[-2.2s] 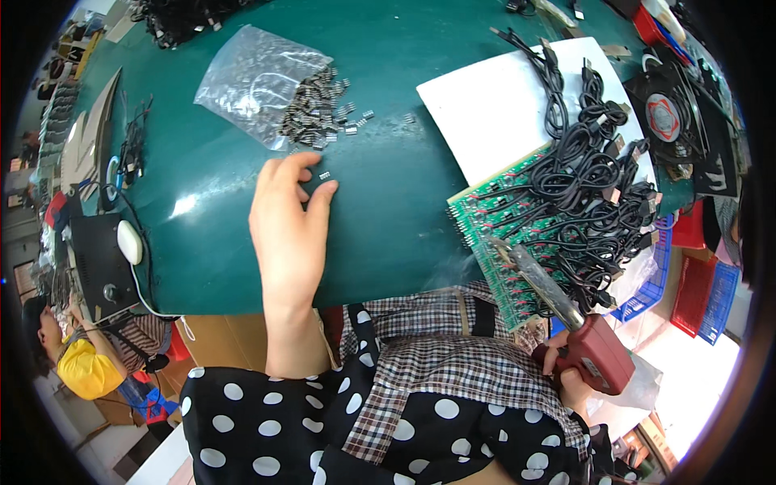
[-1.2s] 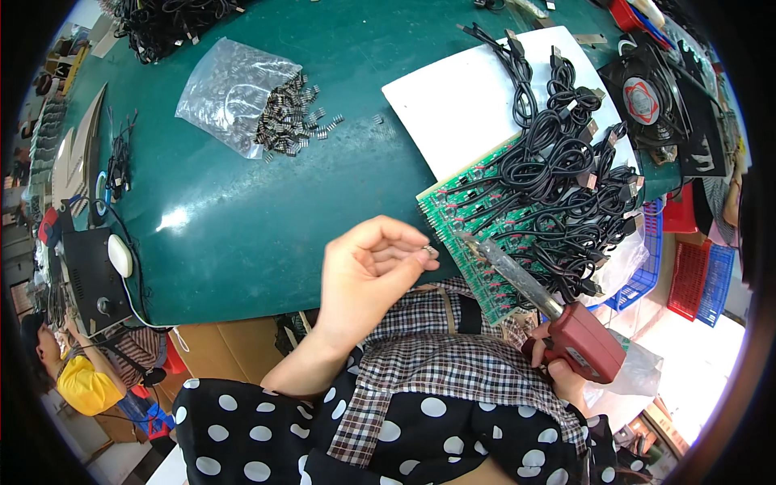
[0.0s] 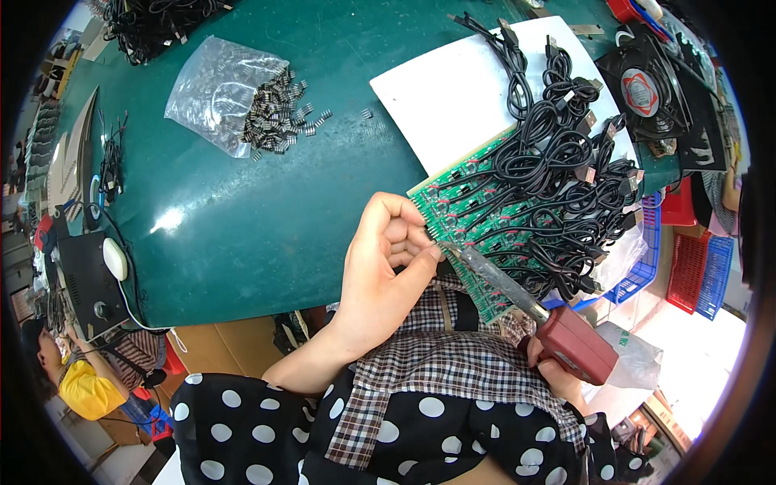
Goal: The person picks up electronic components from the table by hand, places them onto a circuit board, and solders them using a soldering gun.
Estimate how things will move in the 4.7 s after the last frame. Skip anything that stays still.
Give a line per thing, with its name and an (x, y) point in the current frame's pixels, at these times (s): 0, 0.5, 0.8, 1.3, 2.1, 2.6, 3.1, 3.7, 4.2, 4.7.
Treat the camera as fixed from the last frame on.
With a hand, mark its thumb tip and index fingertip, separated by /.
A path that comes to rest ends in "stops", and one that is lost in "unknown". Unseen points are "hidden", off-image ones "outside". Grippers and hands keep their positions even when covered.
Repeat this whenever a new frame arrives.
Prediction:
red soldering gun: (569, 338) (571, 338) (579, 341) (580, 334) (578, 339) (581, 342) (586, 346) (584, 346) (577, 343) (573, 346)
small multi-pin connector: hidden hidden hidden (280, 151) (408, 255) (446, 277) (437, 262) (444, 260) stops
left hand: (433, 249)/(417, 221) (434, 249)/(418, 220) (433, 251)/(420, 216) (281, 161)/(271, 149) (400, 252)/(400, 244) (438, 281)/(423, 237) (435, 269)/(441, 257) (438, 269)/(440, 252) (439, 266)/(432, 236) (441, 268)/(434, 238)
right hand: (523, 362)/(531, 338) (524, 363)/(529, 339) (533, 365)/(535, 341) (548, 367)/(538, 328) (546, 375)/(543, 326) (547, 369)/(540, 348) (547, 373)/(540, 346) (548, 378)/(542, 340) (532, 373)/(535, 352) (531, 372)/(536, 349)

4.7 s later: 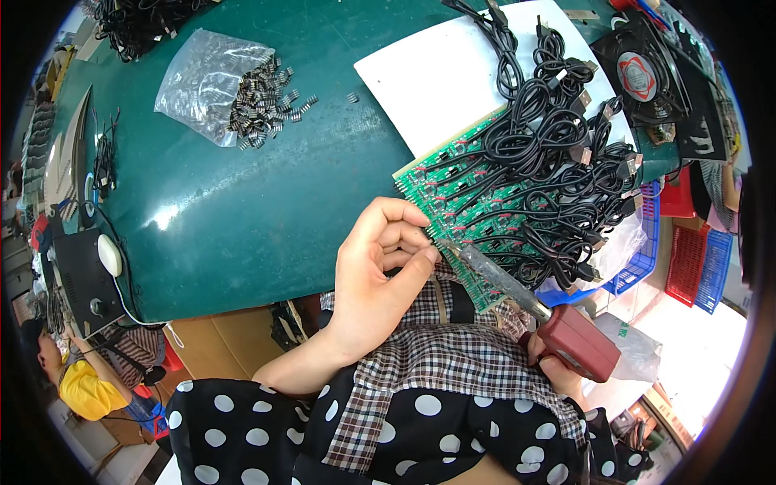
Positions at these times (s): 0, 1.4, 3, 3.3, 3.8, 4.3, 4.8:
red soldering gun: (571, 337) (572, 341) (574, 338) (571, 339) (698, 341) (672, 333) (588, 328)
small multi-pin connector: hidden hidden (318, 95) (315, 91) (296, 106) (322, 173) (327, 175)
right hand: (528, 364)/(533, 340) (528, 370)/(535, 339) (529, 367)/(540, 327) (529, 368)/(539, 334) (686, 322)/(692, 292) (657, 347)/(651, 308) (556, 371)/(563, 313)

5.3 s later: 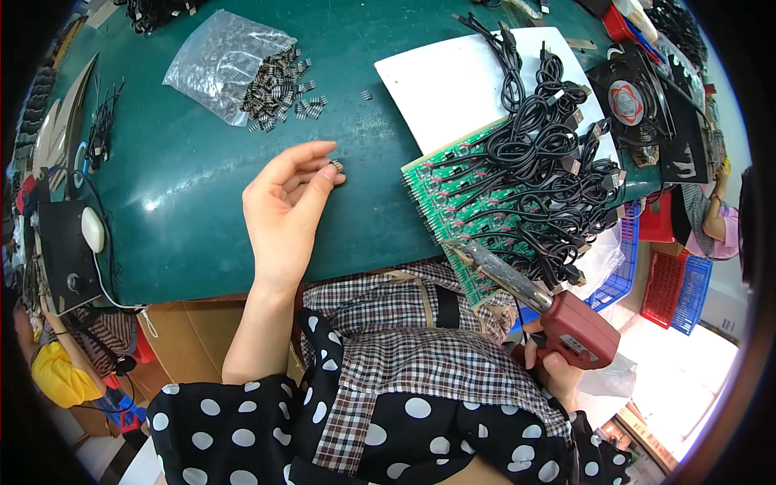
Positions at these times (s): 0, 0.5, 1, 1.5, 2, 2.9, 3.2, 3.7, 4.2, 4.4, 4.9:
red soldering gun: (571, 325) (582, 342) (570, 340) (560, 339) (560, 342) (559, 343) (566, 346) (572, 344) stops
small multi-pin connector: (336, 166) (439, 271) (438, 254) stops
small multi-pin connector: (366, 95) (366, 95) (366, 95) (366, 95) (366, 95) (366, 95) (366, 95) (359, 93) (353, 91) stops
left hand: (331, 170)/(330, 147) (427, 273)/(414, 239) (433, 255)/(414, 228) (433, 256)/(415, 231) unknown
right hand: (547, 365)/(546, 312) (556, 379)/(545, 324) (538, 374)/(530, 335) (524, 369)/(525, 335) (524, 373)/(521, 348) (527, 373)/(523, 348) (536, 376)/(522, 344) (544, 371)/(527, 335) (549, 372)/(533, 333) (542, 372)/(533, 332) (543, 372)/(533, 332)

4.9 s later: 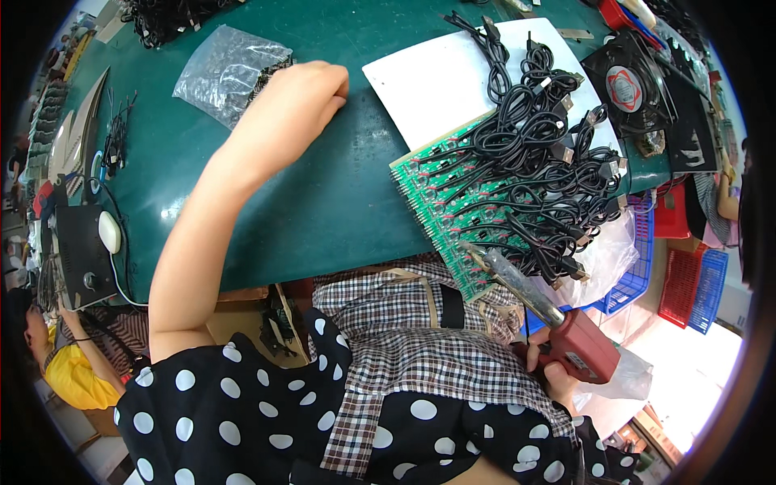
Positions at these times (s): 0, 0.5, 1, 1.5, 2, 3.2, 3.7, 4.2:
small multi-pin connector: (347, 96) (438, 266) (439, 259) (439, 259) (439, 259) (447, 259) hidden hidden
small multi-pin connector: hidden hidden hidden hidden hidden (303, 117) (422, 265) (445, 273)
left hand: (338, 101)/(336, 96) (431, 271)/(426, 244) (434, 264)/(421, 240) (436, 262)/(421, 246) (436, 262)/(421, 247) (298, 124)/(289, 117) (408, 261)/(411, 253) (439, 276)/(431, 269)
right hand: (546, 371)/(538, 330) (546, 379)/(538, 333) (545, 375)/(533, 338) (535, 375)/(533, 344) (532, 377)/(530, 352) (547, 373)/(534, 337) (546, 380)/(537, 337) (550, 379)/(540, 339)

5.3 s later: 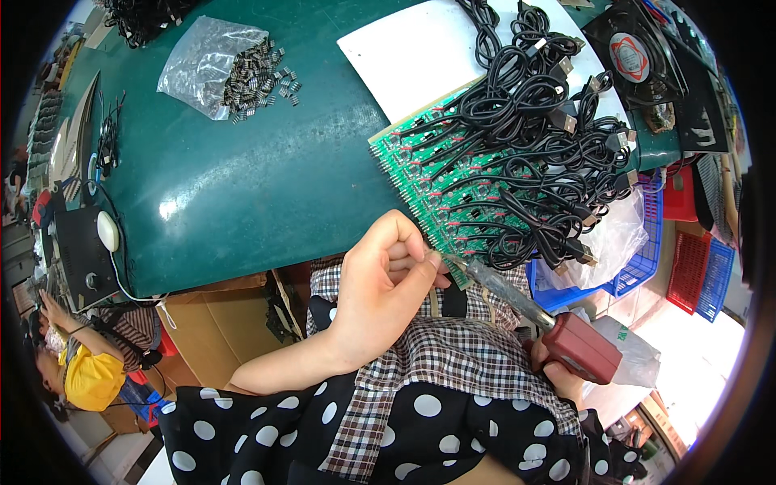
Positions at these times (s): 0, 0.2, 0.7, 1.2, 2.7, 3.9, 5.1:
small multi-pin connector: hidden hidden (296, 101) (309, 113) (437, 258) (447, 263) (453, 266)
left hand: (434, 257)/(417, 257) (434, 257)/(419, 258) (297, 114)/(285, 97) (303, 107)/(304, 100) (431, 259)/(406, 247) (441, 267)/(424, 252) (273, 99)/(267, 91)
right hand: (526, 373)/(536, 340) (530, 376)/(540, 341) (555, 374)/(540, 334) (545, 371)/(544, 343) (537, 369)/(537, 332) (535, 374)/(541, 344) (562, 372)/(550, 334)

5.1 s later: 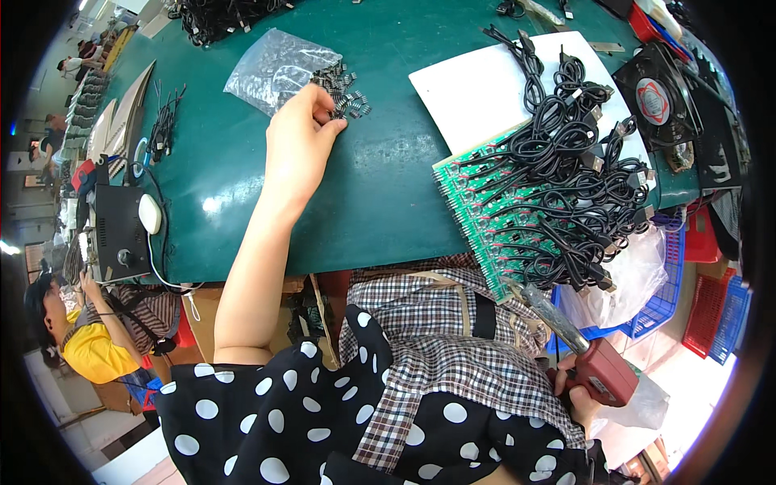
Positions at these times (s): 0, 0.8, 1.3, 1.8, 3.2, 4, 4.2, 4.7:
red soldering gun: (600, 367) (598, 374) (593, 376) (588, 377) (588, 384) (620, 383) (648, 373) (573, 79)
small multi-pin connector: (337, 115) (448, 265) (493, 296) stops
left hand: (339, 118)/(334, 110) (432, 266)/(438, 257) (482, 296)/(470, 282) (484, 295)/(472, 284) (482, 294)/(469, 282) (465, 237)/(446, 204) (462, 241)/(443, 204) (482, 252)/(428, 165)
right hand: (574, 393)/(567, 360) (574, 397)/(563, 363) (564, 404)/(560, 375) (546, 402)/(559, 370) (545, 411)/(557, 371) (594, 412)/(599, 362) (623, 403)/(632, 343) (609, 89)/(553, 60)

